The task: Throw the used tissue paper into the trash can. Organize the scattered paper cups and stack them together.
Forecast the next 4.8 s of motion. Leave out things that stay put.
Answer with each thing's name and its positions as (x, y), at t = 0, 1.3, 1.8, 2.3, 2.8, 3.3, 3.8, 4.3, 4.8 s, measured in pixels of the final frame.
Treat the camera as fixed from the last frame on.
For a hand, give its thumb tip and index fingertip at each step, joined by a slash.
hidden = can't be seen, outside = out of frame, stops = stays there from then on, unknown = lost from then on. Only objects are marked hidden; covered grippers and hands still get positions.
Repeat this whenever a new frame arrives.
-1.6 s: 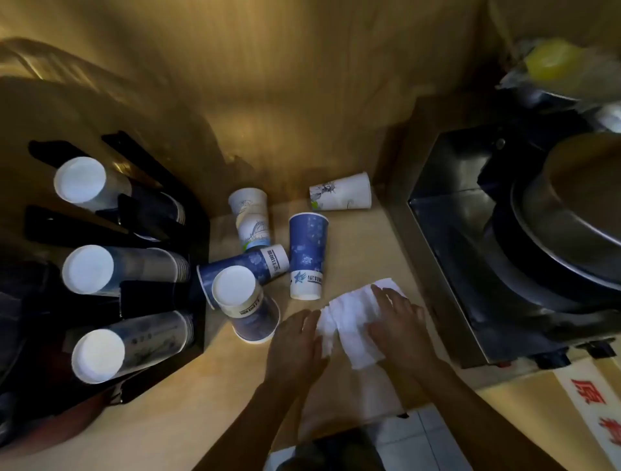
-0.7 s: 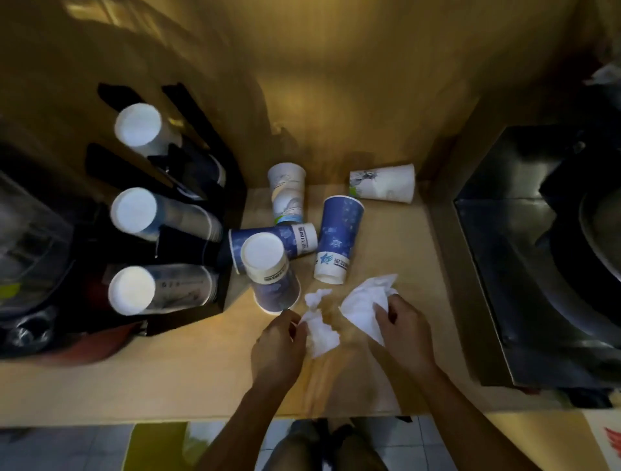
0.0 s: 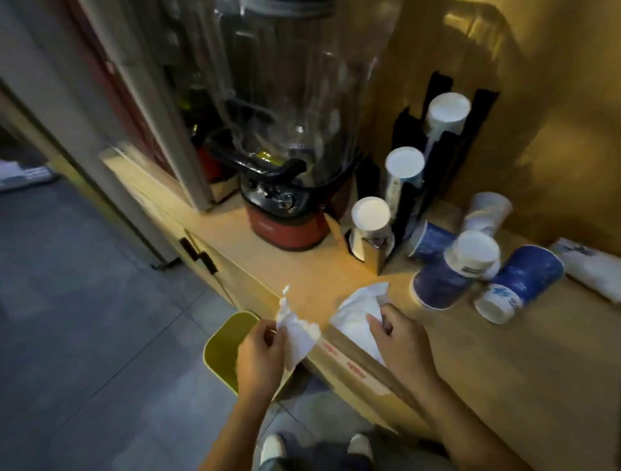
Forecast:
small torn white tissue: (296, 331) (237, 351) hidden hidden hidden hidden hidden hidden hidden
large white tissue: (360, 318) (260, 350) (254, 366) (254, 366) (254, 366) hidden hidden hidden hidden
blue paper cup: (439, 245) (439, 245) (439, 245) (439, 245) (439, 245) (439, 245) (439, 245) (439, 245) (447, 259)
left hand: (280, 324)/(284, 332) (246, 363)/(240, 356) (235, 355)/(226, 347) (205, 300)/(195, 282) (286, 253)/(281, 229) (533, 288)/(516, 250) (572, 262)/(565, 233) (495, 230)/(492, 212) (455, 255)/(461, 238)
right hand: (366, 315)/(379, 334) (262, 356)/(262, 356) (246, 356)/(253, 333) (207, 305)/(218, 268) (289, 262)/(313, 215) (519, 296)/(557, 263) (562, 271)/(600, 246) (527, 277)/(550, 258) (503, 327)/(494, 284)

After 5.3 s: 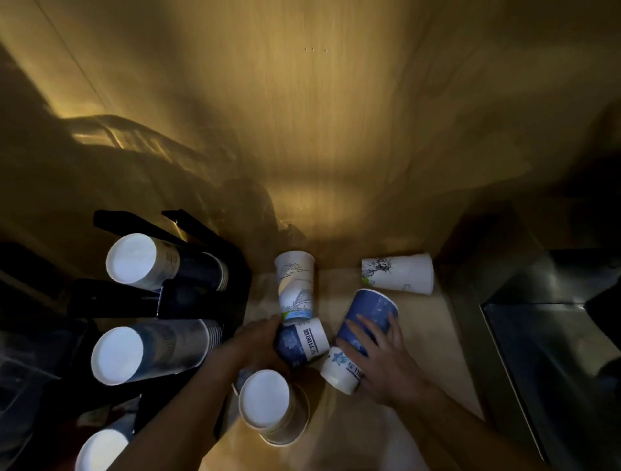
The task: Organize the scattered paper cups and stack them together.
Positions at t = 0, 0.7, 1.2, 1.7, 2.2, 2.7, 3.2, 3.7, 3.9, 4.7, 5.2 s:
blue paper cup: (360, 339) (393, 328) (411, 336) (414, 337) (435, 361) (486, 336) (405, 356) (394, 382) (395, 386) (391, 379) (391, 379)
blue paper cup: (289, 347) (322, 315) (328, 342) (339, 329) (368, 338) (391, 380) (383, 402) hidden hidden hidden hidden
white paper cup with colorful print: (296, 285) (296, 285) (296, 285) (296, 285) (296, 285) (296, 285) (296, 285) (296, 285) (296, 285) (296, 285) (304, 295)
left hand: (292, 370)/(287, 323) (325, 337)/(319, 284) (314, 363)/(321, 315) (357, 365)/(351, 318) (384, 342)/(378, 328) (406, 387)/(399, 354) (388, 389)/(370, 343) (388, 389)/(405, 350) (390, 390)/(403, 352) (313, 291)/(286, 279) (318, 301)/(308, 293)
right hand: (364, 405)/(346, 351) (376, 344)/(401, 307) (407, 341)/(434, 298) (411, 343)/(431, 313) (432, 368)/(454, 335) (491, 344)/(547, 314) (404, 370)/(435, 325) (391, 396)/(393, 358) (401, 395)/(395, 365) (387, 289)/(384, 257) (398, 303)/(394, 271)

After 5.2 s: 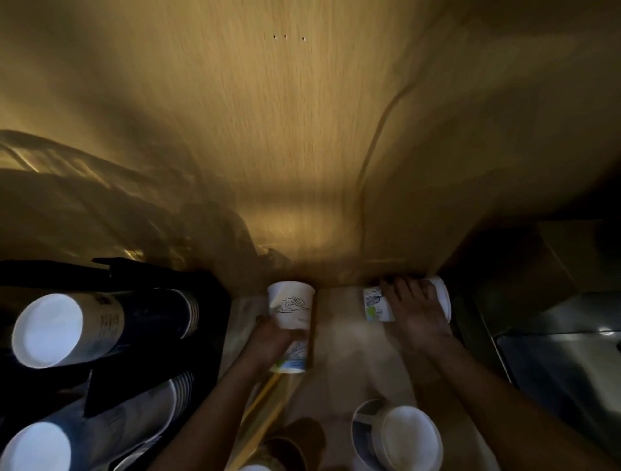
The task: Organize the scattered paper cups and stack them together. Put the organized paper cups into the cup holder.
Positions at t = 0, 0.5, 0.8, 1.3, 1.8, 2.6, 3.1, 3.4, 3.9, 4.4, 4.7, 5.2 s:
nested pair of blue paper cups: (270, 459) (270, 459) (270, 459) (270, 459) (270, 459) (270, 459) (270, 459) outside (252, 447) (273, 419) (298, 413) (288, 448)
white paper cup with colorful print: (290, 325) (286, 343) (297, 337) (302, 339) (303, 359) hidden hidden hidden hidden hidden hidden hidden
white paper cup with sketch and blue band: (407, 301) (395, 317) (400, 319) (376, 295) (300, 316) (298, 349) outside stops
left hand: (306, 334)/(294, 323) (281, 329)/(270, 293) (305, 348)/(293, 302) (313, 348)/(298, 305) (310, 355)/(296, 311) (289, 353)/(286, 332) outside/(256, 433) outside/(255, 457) outside outside/(193, 466) outside/(206, 462) outside/(249, 466)
right hand: (396, 328)/(391, 291) (386, 364)/(381, 310) (390, 359)/(386, 309) (363, 305)/(381, 261) (306, 330)/(331, 279) (321, 344)/(306, 308) outside outside outside/(260, 460) (338, 448)/(324, 453) (338, 446)/outside outside

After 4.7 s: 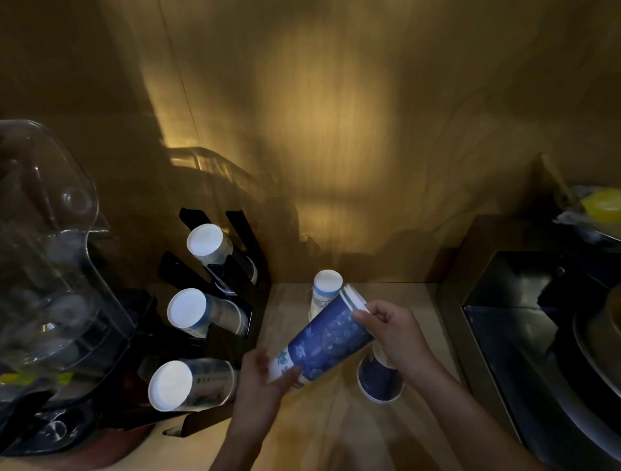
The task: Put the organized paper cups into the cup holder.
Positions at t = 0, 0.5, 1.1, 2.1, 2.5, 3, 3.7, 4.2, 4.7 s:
nested pair of blue paper cups: (322, 339) (318, 345) (315, 396) (315, 409) (314, 403) (287, 398) (275, 387) (289, 373) (297, 385)
white paper cup with black sketch and green patch: hidden (322, 311) (327, 313) (341, 303) (329, 297) (358, 261) (322, 297) stops
left hand: (300, 366)/(266, 344) (347, 358)/(308, 301) (334, 369)/(310, 320) (342, 388)/(313, 327) (341, 382)/(312, 320) (307, 386)/(267, 332) (289, 367)/(251, 323) (305, 346)/(272, 310) (315, 350)/(295, 312)
right hand: (352, 309)/(357, 324) (315, 331)/(324, 349) (341, 298)/(340, 317) (331, 312)/(335, 284) (323, 329)/(325, 293) (358, 256)/(380, 229) (323, 296)/(329, 278) (318, 283)/(315, 284) (300, 319)/(306, 331)

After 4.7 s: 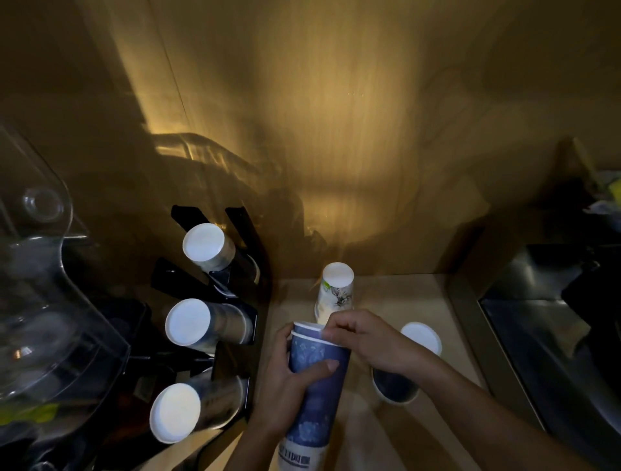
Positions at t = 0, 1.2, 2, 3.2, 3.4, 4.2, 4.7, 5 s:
nested pair of blue paper cups: (313, 396) (335, 437) (307, 335) (206, 249) (210, 248) stops
left hand: (338, 366)/(311, 321) (332, 375)/(321, 359) (305, 380)/(280, 318) (215, 259)/(191, 225) (207, 259)/(198, 247) (321, 277)/(288, 247) (350, 313)/(324, 288) (348, 318)/(327, 291)
right hand: (318, 330)/(328, 346) (364, 385)/(333, 343) (304, 375)/(313, 296) (207, 260)/(202, 216) (215, 254)/(207, 227) (335, 276)/(339, 241) (345, 306)/(331, 280) (341, 306)/(333, 283)

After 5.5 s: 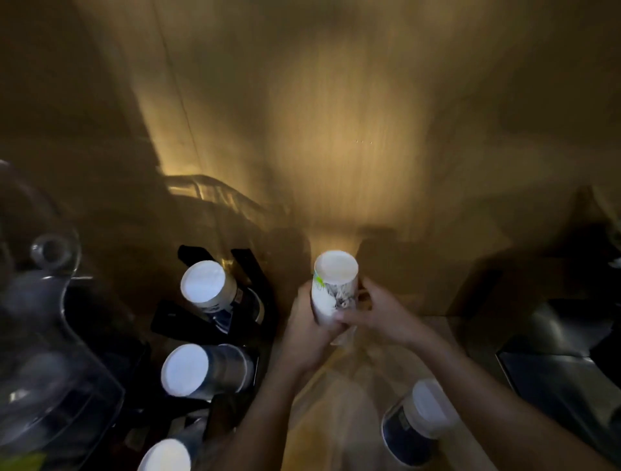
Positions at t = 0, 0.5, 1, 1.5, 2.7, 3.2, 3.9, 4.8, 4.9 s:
blue paper cup: (418, 423) (418, 423) (418, 423) (418, 423) (418, 423) (447, 425) (371, 360) (179, 235) (176, 236)
white paper cup with black sketch and green patch: (335, 291) (205, 348) outside outside outside stops
left hand: (358, 320)/(331, 285) (250, 367)/(208, 307) outside/(57, 461) outside/(119, 441) (426, 460)/(380, 370) (482, 460)/(440, 396) (397, 389)/(368, 326) (212, 255)/(174, 206) (209, 256)/(170, 209)
right hand: (333, 317)/(339, 279) (222, 365)/(234, 287) outside/(95, 405) outside/(100, 464) (411, 403)/(440, 355) (444, 412)/(445, 365) (369, 378)/(373, 316) (164, 250)/(164, 168) (162, 248)/(161, 171)

